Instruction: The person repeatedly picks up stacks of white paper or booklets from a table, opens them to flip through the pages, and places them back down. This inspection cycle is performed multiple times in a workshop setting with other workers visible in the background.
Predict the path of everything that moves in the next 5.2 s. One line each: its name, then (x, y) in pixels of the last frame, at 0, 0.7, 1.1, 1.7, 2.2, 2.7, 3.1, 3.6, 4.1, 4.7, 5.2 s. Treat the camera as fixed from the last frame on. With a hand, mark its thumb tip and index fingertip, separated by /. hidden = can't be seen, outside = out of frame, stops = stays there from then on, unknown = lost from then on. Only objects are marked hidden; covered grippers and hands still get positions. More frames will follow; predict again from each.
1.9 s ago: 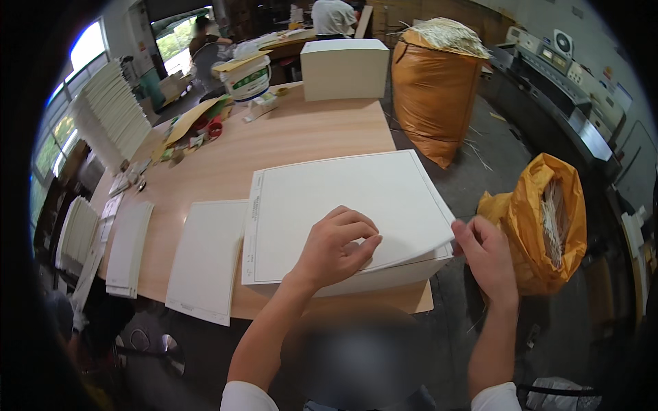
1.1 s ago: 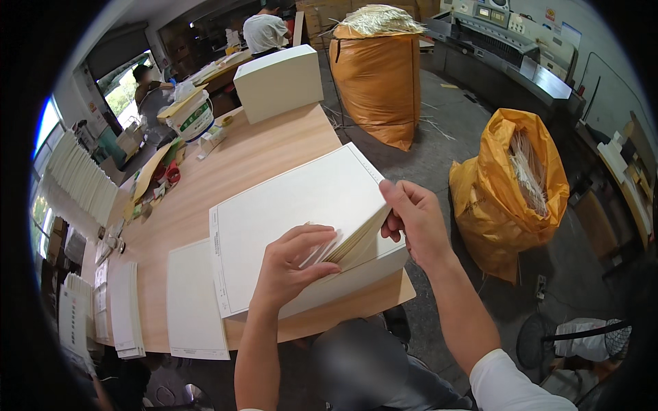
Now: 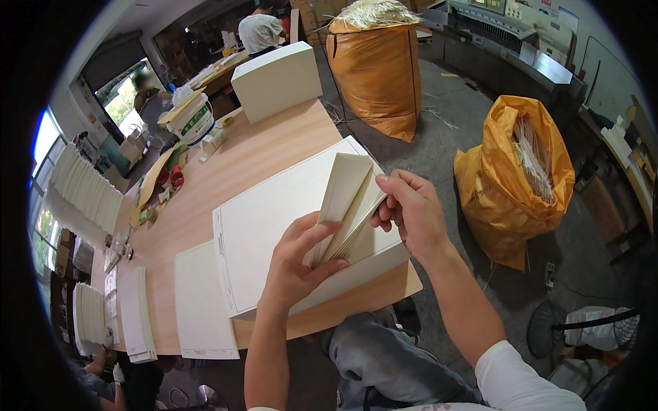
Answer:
batch of white printed sheets: (293, 214) (294, 213) (296, 212) (308, 213) (323, 245) (279, 253) (182, 279) (204, 289) (199, 294) stops
batch of white printed sheets: hidden hidden hidden hidden (281, 233) (281, 233) (281, 233) (281, 233) (281, 233) (286, 231) (299, 216)
left hand: (342, 260)/(339, 225) (341, 262)/(335, 218) (340, 258)/(335, 217) (259, 283)/(258, 261) (271, 330)/(247, 322) (249, 334)/(252, 318) (197, 337)/(197, 328) (210, 335)/(217, 330) (290, 259)/(287, 249) (342, 235)/(342, 225) (355, 264)/(344, 228)
right hand: (380, 175)/(394, 201) (381, 172)/(389, 199) (395, 209)/(408, 225) (351, 282)/(355, 260) (370, 273)/(364, 261) (375, 265)/(363, 239) (375, 265)/(358, 239) (373, 266)/(358, 240) (425, 210)/(420, 206) (422, 183)/(429, 210) (392, 181)/(402, 207)

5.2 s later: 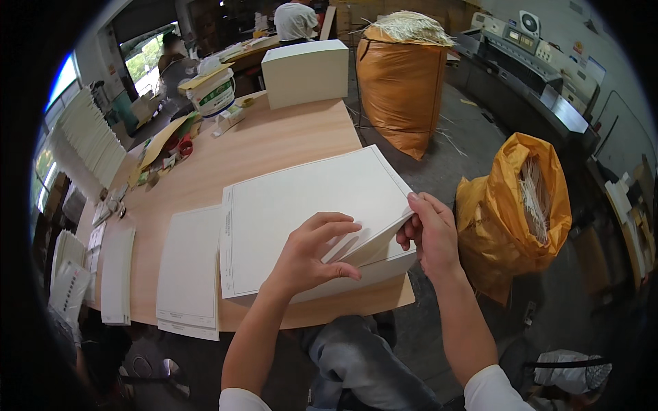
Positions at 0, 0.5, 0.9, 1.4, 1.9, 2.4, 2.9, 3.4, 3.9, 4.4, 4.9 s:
batch of white printed sheets: (311, 211) (308, 209) (307, 210) (307, 209) (310, 208) (304, 217) (321, 224) (328, 239) (165, 256) (188, 275) (189, 270)
left hand: (362, 267)/(357, 230) (346, 241)/(348, 209) (355, 262)/(352, 230) (356, 260)/(354, 228) (357, 263)/(359, 226) (362, 271)/(386, 251) (256, 310)/(260, 304) (280, 309)/(286, 294) (176, 325)/(171, 311) (191, 324)/(191, 315) (186, 334)/(194, 335)
right hand: (412, 194)/(417, 221) (396, 195)/(404, 221) (403, 191)/(409, 218) (403, 188)/(409, 216) (405, 188)/(411, 213) (361, 287)/(361, 262) (364, 274)/(373, 257) (367, 272)/(373, 249) (364, 268)/(369, 244) (365, 269)/(371, 244) (387, 271)/(391, 247)

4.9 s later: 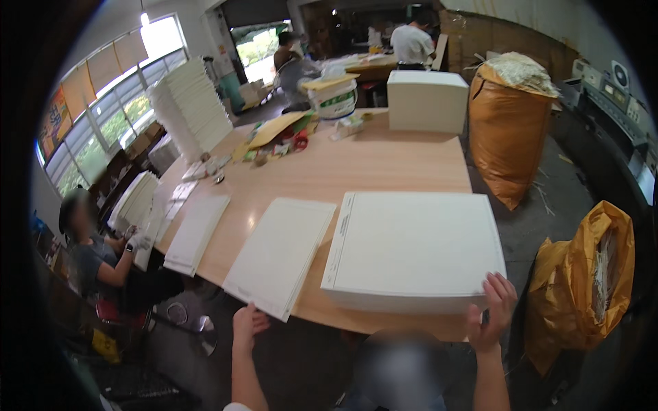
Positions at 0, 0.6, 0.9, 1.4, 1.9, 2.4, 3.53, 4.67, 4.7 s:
batch of white printed sheets: (413, 241) (413, 241) (420, 242) (422, 239) (417, 236) (418, 235) (420, 235) (432, 266) (431, 267)
left hand: (252, 303)/(259, 307) (456, 273)/(457, 270) (444, 271)/(453, 265) (453, 299)/(463, 264) (457, 287)/(464, 257) (452, 271)/(466, 251) (453, 291)/(468, 261) (362, 306)/(372, 298) (369, 305)/(376, 296)
right hand: (473, 305)/(484, 284) (509, 289)/(512, 304) (500, 262)/(509, 281) (512, 245)/(513, 269) (507, 241)/(505, 266) (505, 242)/(506, 268) (469, 295)/(481, 289) (450, 305)/(463, 284) (451, 305)/(465, 284)

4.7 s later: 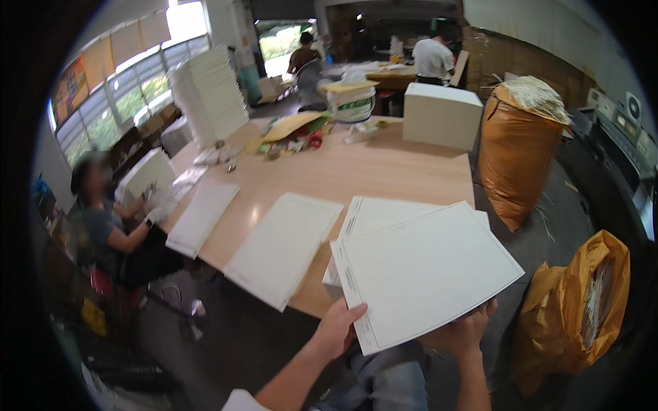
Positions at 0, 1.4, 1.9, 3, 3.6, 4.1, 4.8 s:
batch of white printed sheets: (427, 274) (284, 239) stops
batch of white printed sheets: (378, 214) (378, 214) (378, 214) (429, 243) (422, 241) (426, 240) (428, 240)
left hand: (364, 302)/(372, 295) (259, 270)/(267, 271) (388, 267)/(393, 257) (442, 303)/(453, 267) (438, 276)/(451, 242) (441, 297)/(451, 265) (444, 290)/(456, 259)
right hand: (442, 311)/(458, 292) (443, 307)/(457, 285) (503, 292)/(500, 286) (506, 253)/(500, 276) (489, 251)/(490, 274) (506, 250)/(497, 273) (500, 251)/(495, 275)

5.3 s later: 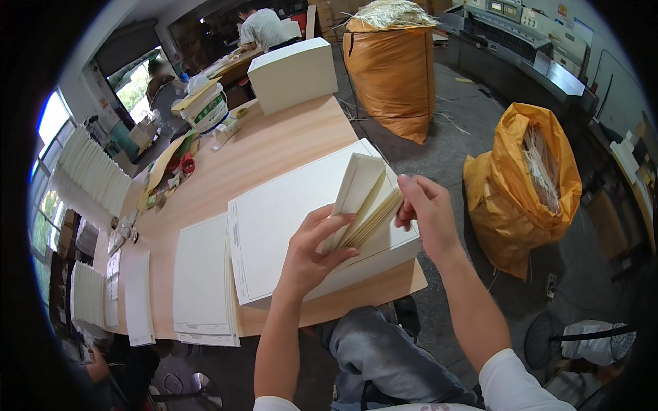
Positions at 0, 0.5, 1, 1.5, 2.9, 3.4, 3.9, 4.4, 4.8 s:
batch of white printed sheets: (308, 211) (320, 212) (332, 232) (326, 244) (202, 281) stops
batch of white printed sheets: hidden hidden (257, 204) (257, 204) (257, 204) (322, 217) (314, 217) (310, 215) (310, 213)
left hand: (357, 254)/(352, 215) (347, 263)/(368, 240) (278, 327)/(276, 323) (283, 313)/(290, 298) (262, 285)/(262, 274) (341, 236)/(342, 218) (360, 264)/(350, 221) (350, 249)/(348, 223) (349, 243)/(344, 218)
right hand: (401, 180)/(409, 205) (364, 275)/(366, 250) (363, 271)/(370, 251) (370, 263)/(375, 244) (433, 219)/(428, 221) (407, 211)/(428, 224) (396, 184)/(406, 208) (393, 181)/(397, 206) (388, 184)/(395, 210)

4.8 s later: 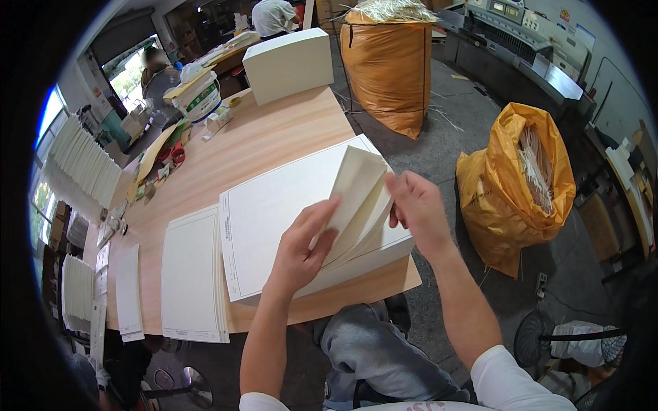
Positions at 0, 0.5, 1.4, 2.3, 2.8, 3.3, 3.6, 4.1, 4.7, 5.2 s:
batch of white printed sheets: (302, 206) (302, 206) (309, 207) (327, 236) (213, 244) (191, 268) stops
batch of white printed sheets: hidden hidden hidden (292, 221) (292, 221) (292, 221) (292, 221) (292, 221) (305, 212) (308, 207)
left hand: (344, 238)/(340, 212) (348, 243)/(343, 210) (357, 262)/(372, 232) (256, 314)/(270, 305) (195, 328)/(191, 310) (191, 315)/(197, 310) (188, 314)/(197, 310) (306, 252)/(306, 230) (334, 237)/(335, 223) (348, 262)/(340, 222)
right hand: (387, 177)/(393, 204) (389, 176)/(394, 202) (359, 274)/(360, 248) (363, 264)/(370, 240) (360, 258)/(362, 235) (363, 259)/(364, 235) (364, 259)/(364, 234) (380, 255)/(378, 233) (389, 205)/(407, 218) (394, 181)/(401, 204)

